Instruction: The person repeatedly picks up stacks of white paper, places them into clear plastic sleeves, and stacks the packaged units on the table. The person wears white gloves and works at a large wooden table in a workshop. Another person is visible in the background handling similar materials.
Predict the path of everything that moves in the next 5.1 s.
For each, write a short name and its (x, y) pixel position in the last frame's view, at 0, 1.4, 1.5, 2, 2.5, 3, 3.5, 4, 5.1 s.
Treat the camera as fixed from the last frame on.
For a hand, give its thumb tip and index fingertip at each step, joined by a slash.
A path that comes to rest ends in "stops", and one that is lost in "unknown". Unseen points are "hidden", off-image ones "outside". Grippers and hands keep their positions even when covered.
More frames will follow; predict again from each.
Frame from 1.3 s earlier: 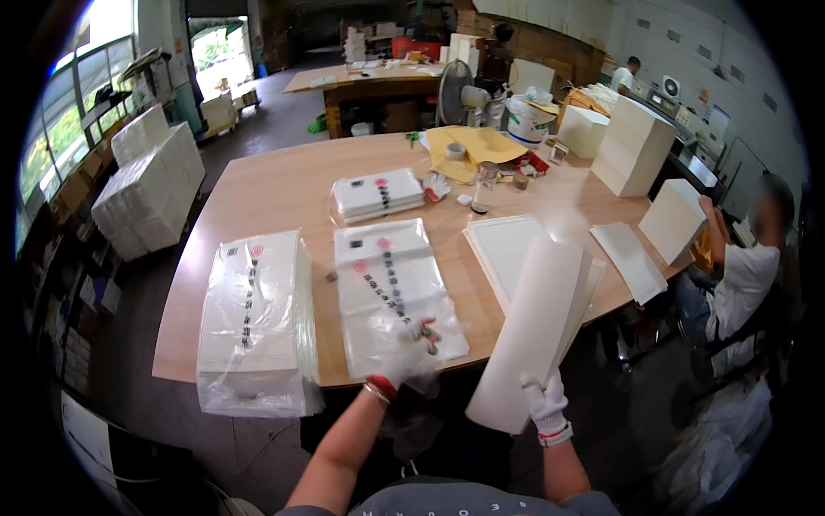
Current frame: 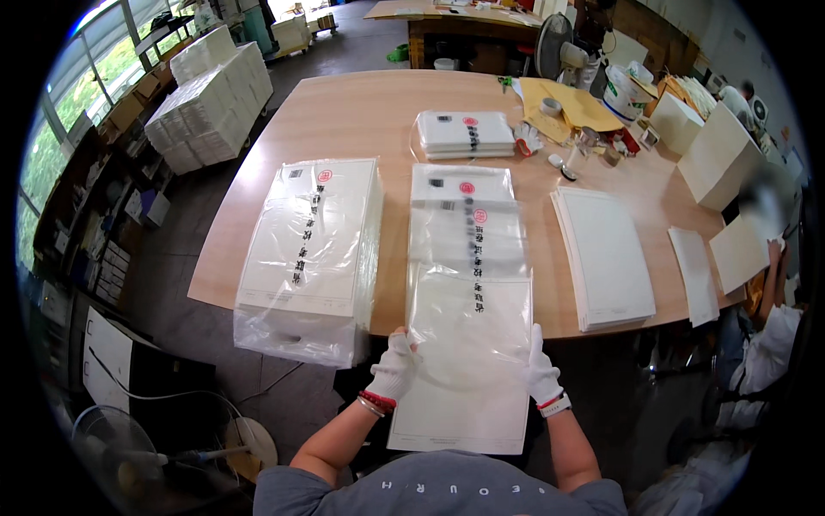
clear printed plastic sleeve: (469, 297) (305, 246) (300, 249) (306, 246) stops
stack of white paper: (465, 357) (307, 222) (303, 228) (309, 233) stops
clear printed plastic sleeve: (462, 187) (462, 187) (462, 187) (462, 187) (471, 245) (465, 247) (471, 248) (483, 265) (467, 262)
stack of white paper: (603, 255) (603, 255) (603, 255) (603, 255) (603, 255) (603, 255) (603, 255) (606, 259) (570, 322)
left hand: (411, 349)/(404, 331) (238, 304)/(244, 301) (236, 303)/(242, 299) (398, 372)/(398, 369) (478, 295)/(472, 294) (476, 252)/(479, 251) (492, 271)/(489, 247) (489, 326)/(498, 307) (520, 350)/(522, 309)
right hand: (519, 354)/(539, 325) (364, 334)/(356, 327) (355, 334)/(349, 329) (423, 396)/(416, 391) (479, 374)/(473, 367) (504, 311)/(519, 303) (465, 313)/(465, 301) (587, 315)/(604, 298) (553, 362)/(559, 347)

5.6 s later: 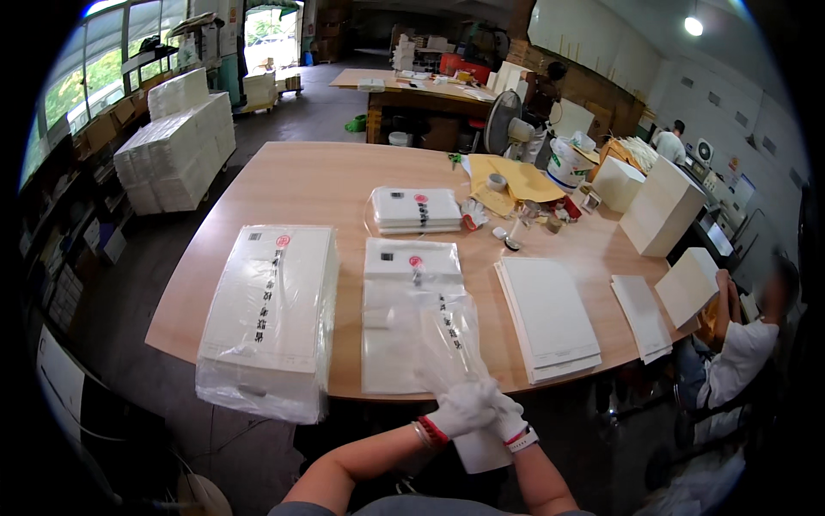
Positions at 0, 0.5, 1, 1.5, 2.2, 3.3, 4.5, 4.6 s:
clear printed plastic sleeve: (445, 338) (419, 333) (420, 392) (421, 419) (263, 304) stops
stack of white paper: (464, 387) (419, 385) (421, 420) (424, 408) (266, 283) (267, 293) stops
clear printed plastic sleeve: hidden hidden (436, 323) (436, 323) (436, 323) (421, 309) (416, 311) (428, 309)
left hand: (485, 409)/(497, 379) (377, 365)/(372, 354) (362, 458)/(357, 452) (350, 490)/(350, 491) (197, 361)/(203, 364) (430, 359)/(427, 359) (441, 313)/(441, 317) (453, 313)/(454, 306)
right hand: (470, 405)/(477, 394) (466, 365)/(477, 349) (472, 459)/(482, 428) (487, 503)/(482, 486) (319, 387)/(311, 385) (440, 402)/(433, 400) (424, 340)/(430, 328) (416, 341)/(420, 330)

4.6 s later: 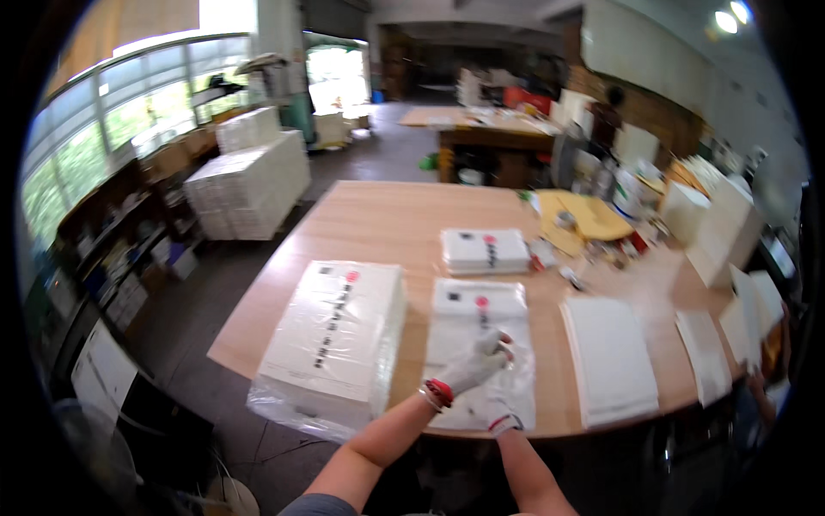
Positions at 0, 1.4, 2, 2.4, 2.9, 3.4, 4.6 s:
clear printed plastic sleeve: (481, 351) (473, 370) (470, 371) (462, 365) (459, 366) (476, 357) (459, 452)
stack of white paper: (610, 359) (548, 434) (572, 416) (529, 438) (538, 418) (479, 417) (461, 440)
left hand: (506, 355)/(508, 348) (508, 468)/(508, 450) (509, 434)/(508, 421) (483, 366)/(491, 358) (479, 355)/(486, 344) (495, 414)/(502, 393) (383, 498)/(379, 497)
right hand: (471, 381)/(475, 370) (582, 450)/(576, 446) (562, 454)/(569, 443) (552, 480)/(555, 467) (557, 470)/(559, 452) (518, 402)/(540, 387) outside

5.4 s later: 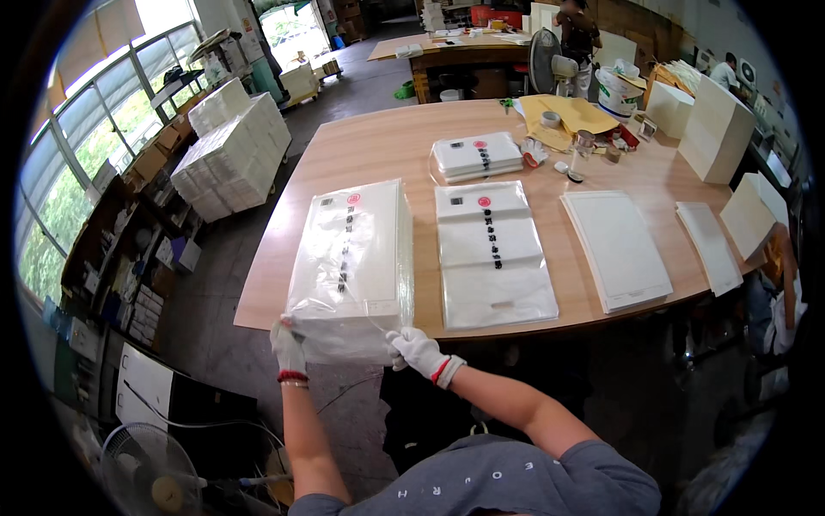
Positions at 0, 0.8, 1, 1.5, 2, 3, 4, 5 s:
clear printed plastic sleeve: (494, 252) (502, 239) (508, 236) (505, 234) (512, 235) (501, 260) (494, 252) (503, 293)
stack of white paper: (616, 248) (616, 248) (616, 248) (616, 248) (616, 248) (601, 317) (561, 320) (503, 342)
left hand: (284, 320)/(290, 321) (511, 306)/(504, 304) (504, 289)/(500, 291) (494, 249)/(497, 250) (523, 281)/(521, 255) (563, 351)/(567, 340) (538, 257)/(542, 250) (454, 345)/(444, 329)
right hand: (390, 339)/(386, 342) (531, 368)/(524, 367) (526, 330)/(517, 330) (536, 296)/(546, 288) (517, 329)/(515, 312) (590, 361)/(597, 355) (586, 363)/(588, 350) (551, 343)/(568, 315)

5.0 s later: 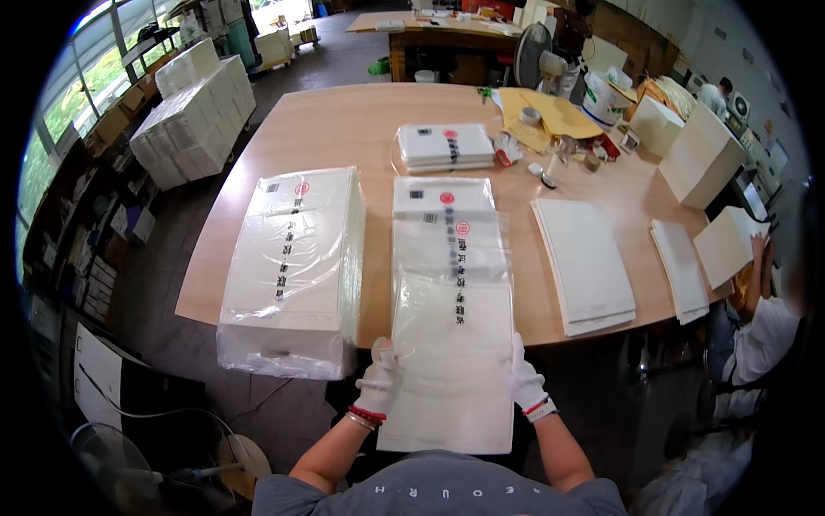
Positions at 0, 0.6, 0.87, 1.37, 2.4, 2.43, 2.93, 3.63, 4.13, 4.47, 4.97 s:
clear printed plastic sleeve: (452, 303) (447, 368) (447, 378) (292, 252) (286, 257) stops
stack of white paper: (450, 359) (449, 359) (448, 371) (293, 230) (288, 243) stops
clear printed plastic sleeve: (443, 193) (443, 193) (443, 193) (443, 193) (451, 258) (451, 258) (455, 259) (456, 261) (449, 263) stops
stack of white paper: (584, 263) (584, 263) (584, 263) (584, 263) (584, 263) (584, 263) (584, 263) (584, 263) (588, 262) (557, 332) (536, 330)
left hand: (396, 357)/(387, 340) (382, 450)/(385, 447) (409, 444)/(413, 445) (227, 337)/(226, 341) (451, 307)/(450, 306) (452, 305)/(451, 303) (437, 254)/(439, 256) (458, 307)/(464, 275) (518, 378)/(528, 370) (513, 361)/(517, 356) (507, 408)/(511, 372)
right hand: (502, 362)/(521, 333) (509, 452)/(504, 441) (532, 436)/(519, 426) (355, 348)/(345, 340) (473, 373)/(465, 367) (473, 360)/(466, 355) (499, 320)/(509, 312) (537, 322)/(539, 310) (586, 289)/(590, 292) (539, 389)/(538, 379) (515, 368)/(516, 360)

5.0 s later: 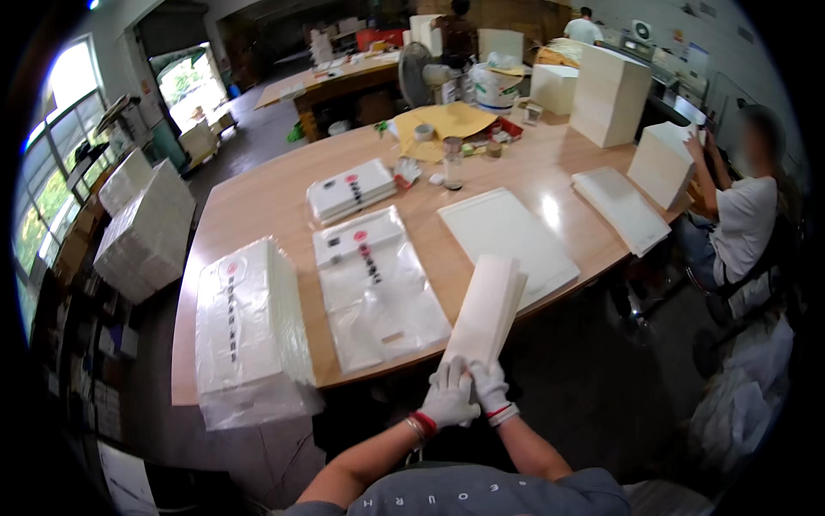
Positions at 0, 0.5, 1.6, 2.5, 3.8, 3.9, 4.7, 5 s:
clear printed plastic sleeve: (379, 290) (383, 291) (396, 318) (393, 383) (246, 323) stops
stack of white paper: (482, 322) (497, 318) (407, 373) (387, 371) (246, 313) stops
clear printed plastic sleeve: hidden hidden (344, 283) (344, 283) (344, 283) (344, 283) (352, 266) (367, 263)
left hand: (474, 403)/(465, 369) (388, 297)/(390, 283) (353, 370)/(349, 364) (351, 476)/(351, 469) (378, 398)/(378, 392) (392, 361)/(390, 354) (359, 286)/(364, 282) (389, 277)/(385, 259)
right hand: (474, 364)/(477, 357) (505, 379)/(511, 360) (450, 349)/(459, 314) (484, 455)/(475, 438) (419, 407)/(416, 409) (437, 404)/(433, 405) (430, 318)/(436, 306) (390, 312)/(389, 302)

